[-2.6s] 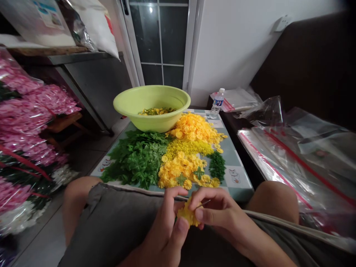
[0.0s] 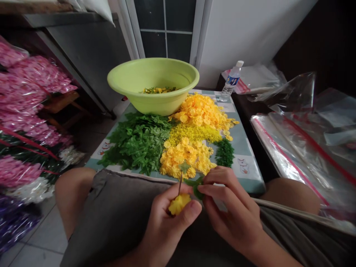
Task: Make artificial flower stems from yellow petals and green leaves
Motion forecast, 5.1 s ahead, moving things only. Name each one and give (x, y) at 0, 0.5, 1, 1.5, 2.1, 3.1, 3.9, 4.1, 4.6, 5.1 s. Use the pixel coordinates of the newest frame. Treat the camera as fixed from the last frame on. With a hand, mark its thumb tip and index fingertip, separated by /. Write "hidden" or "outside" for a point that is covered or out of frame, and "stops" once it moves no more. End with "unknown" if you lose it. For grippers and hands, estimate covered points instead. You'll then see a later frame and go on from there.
wire flower stem with yellow blossom: (179, 199) (176, 198) (174, 192) (171, 192) (171, 191) (170, 191) (171, 193) (172, 193) (179, 199) (179, 188)
green fabric leaf: (196, 188) (188, 184) (186, 183) (185, 187) (179, 181) (178, 177) (184, 177) (184, 177) (186, 175) (193, 175)
left hand: (198, 200)/(193, 204) (197, 194)/(191, 204) (194, 190)/(185, 197) (191, 189)/(183, 201) (191, 191)/(187, 199) (187, 188)/(182, 200) (193, 192)/(184, 207) (194, 193)/(187, 206) (197, 195)/(193, 208) (197, 187)/(190, 193)
right hand: (207, 194)/(198, 194) (200, 198)/(193, 198) (197, 197)/(188, 196) (197, 196)/(188, 193) (196, 194)/(187, 193) (193, 191)/(188, 193) (193, 188)/(197, 194) (192, 191)/(198, 195) (191, 180)/(188, 176) (194, 177)/(189, 174)

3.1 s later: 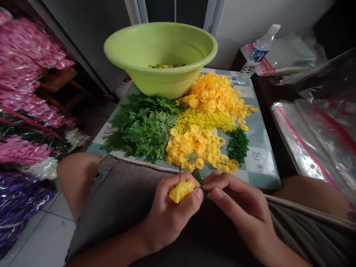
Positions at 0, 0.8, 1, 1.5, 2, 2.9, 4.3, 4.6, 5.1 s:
wire flower stem with yellow blossom: (181, 188) (183, 192) (183, 191) (191, 198) (191, 186) (183, 180) (186, 175) (187, 174) (188, 173)
green fabric leaf: (199, 180) (205, 183) (205, 182) (205, 179) (214, 181) (208, 182) (207, 171) stops
left hand: (203, 187)/(195, 201) (210, 193)/(199, 211) (212, 194)/(202, 210) (215, 196)/(208, 211) (215, 187)/(206, 192) (209, 183)/(197, 187) (208, 180)/(201, 180) (211, 177)/(196, 187) (209, 179)/(196, 185)
right hand: (211, 193)/(206, 196) (213, 191)/(215, 196) (212, 194)/(215, 196) (207, 178)/(203, 172) (211, 173)/(205, 170) (218, 178)/(204, 176) (208, 172)/(204, 173) (208, 175)/(200, 177) (207, 177)/(199, 177)

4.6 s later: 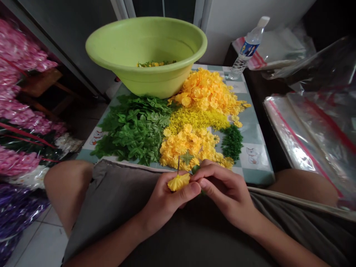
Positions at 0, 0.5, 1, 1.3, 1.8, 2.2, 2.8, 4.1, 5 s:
wire flower stem with yellow blossom: (178, 179) (179, 178) (181, 180) (181, 179) (177, 174) (175, 172) (182, 142) (202, 177) (202, 177)
green fabric leaf: (197, 175) (198, 174) (196, 171) (197, 173) (194, 172) (206, 154) (213, 150) (236, 165) (221, 173)
green fabric leaf: hidden hidden hidden hidden hidden (195, 167) (186, 156) stops
left hand: (201, 183)/(188, 192) (199, 184)/(188, 191) (198, 190)/(193, 177) (197, 188)/(191, 174) (197, 179)/(187, 174) (195, 175)/(188, 182) (191, 143)/(191, 142) (206, 178)/(204, 194) (205, 180)/(204, 193)
right hand: (198, 181)/(190, 184) (198, 182)/(189, 184) (198, 184)/(190, 185) (199, 181)/(192, 185) (195, 183)/(195, 175) (214, 151)/(214, 160) (220, 146)/(216, 139) (246, 167)/(239, 160) (228, 172)/(224, 167)

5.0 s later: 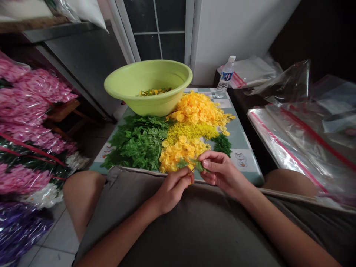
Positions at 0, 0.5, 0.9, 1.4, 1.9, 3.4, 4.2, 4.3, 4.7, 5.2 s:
wire flower stem with yellow blossom: (190, 174) (185, 174) (182, 177) (178, 168) (176, 167) (179, 169) (176, 173) (176, 174) (178, 170) (171, 165)
green fabric leaf: (199, 165) (183, 173) (182, 177) (179, 174) (177, 171) (180, 173) (177, 179) (176, 180) (178, 173) (172, 168)
left hand: (192, 175)/(192, 186) (190, 175)/(189, 165) (196, 185)/(193, 165) (178, 165)/(180, 172) (176, 163)/(178, 169) (180, 169)/(183, 168) (180, 172)/(179, 170) (180, 173)/(178, 170) (177, 168)/(178, 169) (173, 164)/(173, 166)
right hand: (203, 164)/(200, 161) (188, 174)/(188, 172) (184, 177)/(186, 174) (218, 149)/(215, 146) (211, 146)/(208, 148) (181, 170)/(183, 168) (178, 176)/(181, 177) (178, 177)/(182, 178) (191, 159)/(189, 160) (213, 152)/(209, 152)

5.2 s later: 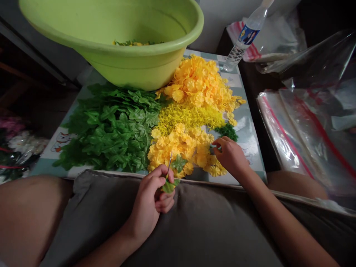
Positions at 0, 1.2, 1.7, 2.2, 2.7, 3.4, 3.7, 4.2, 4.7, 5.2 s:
wire flower stem with yellow blossom: (168, 180) (164, 179) (166, 180) (166, 179) (180, 186) (184, 185) (183, 184) (184, 182) (184, 183) (179, 180)
green fabric leaf: (169, 186) (166, 184) (166, 185) (167, 185) (182, 196) (187, 194) (187, 194) (188, 192) (187, 191) (180, 183)
small yellow plastic stamen: hidden hidden hidden hidden (203, 148) (197, 157) (196, 158) (197, 159) (196, 161) (182, 175)
left hand: (171, 179)/(171, 184) (166, 176)/(167, 180) (167, 177)/(168, 182) (168, 177)/(169, 182) (178, 183)/(181, 191) (185, 181)/(187, 192) (184, 180)/(187, 191) (185, 179)/(189, 188) (184, 179)/(189, 188) (176, 178)/(176, 171)
right hand: (217, 148)/(211, 147) (215, 133)/(208, 133) (215, 133)/(208, 133) (216, 135)/(208, 132) (206, 147)/(210, 140) (199, 160)/(211, 154) (198, 161)/(210, 158) (205, 165)/(204, 173) (206, 168)/(200, 177) (195, 181)/(199, 200)

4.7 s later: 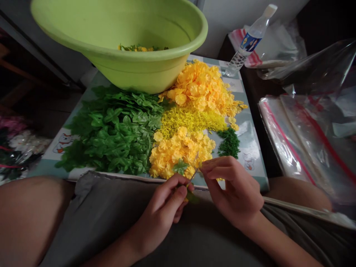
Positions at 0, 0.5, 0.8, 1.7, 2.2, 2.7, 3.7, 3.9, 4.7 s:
wire flower stem with yellow blossom: (187, 188) (182, 185) (183, 185) (177, 181) (183, 183) (185, 189) (183, 189) (182, 192) (172, 178)
green fabric leaf: (191, 197) (184, 188) (185, 193) (177, 188) (184, 194) (187, 199) (187, 198) (173, 185) (172, 188)
small yellow plastic stamen: (201, 166) (186, 180) hidden hidden hidden hidden hidden hidden hidden
yellow fabric petal: hidden hidden hidden hidden (204, 159) (199, 166) (185, 186) (183, 191) (173, 180)
left hand: (188, 184)/(192, 193) (179, 183)/(179, 175) (182, 176)/(183, 178) (178, 175)/(176, 183) (186, 179)/(184, 187) (189, 182)/(188, 191) (184, 185)/(182, 181) (180, 187)/(182, 179) (174, 168)/(175, 173)
right hand: (210, 174)/(205, 182) (199, 186)/(204, 206) (195, 191)/(203, 209) (215, 142)/(215, 144) (205, 156)/(203, 148) (202, 165)/(202, 162) (188, 190)/(186, 184) (185, 200)/(182, 188) (193, 152)/(193, 146)

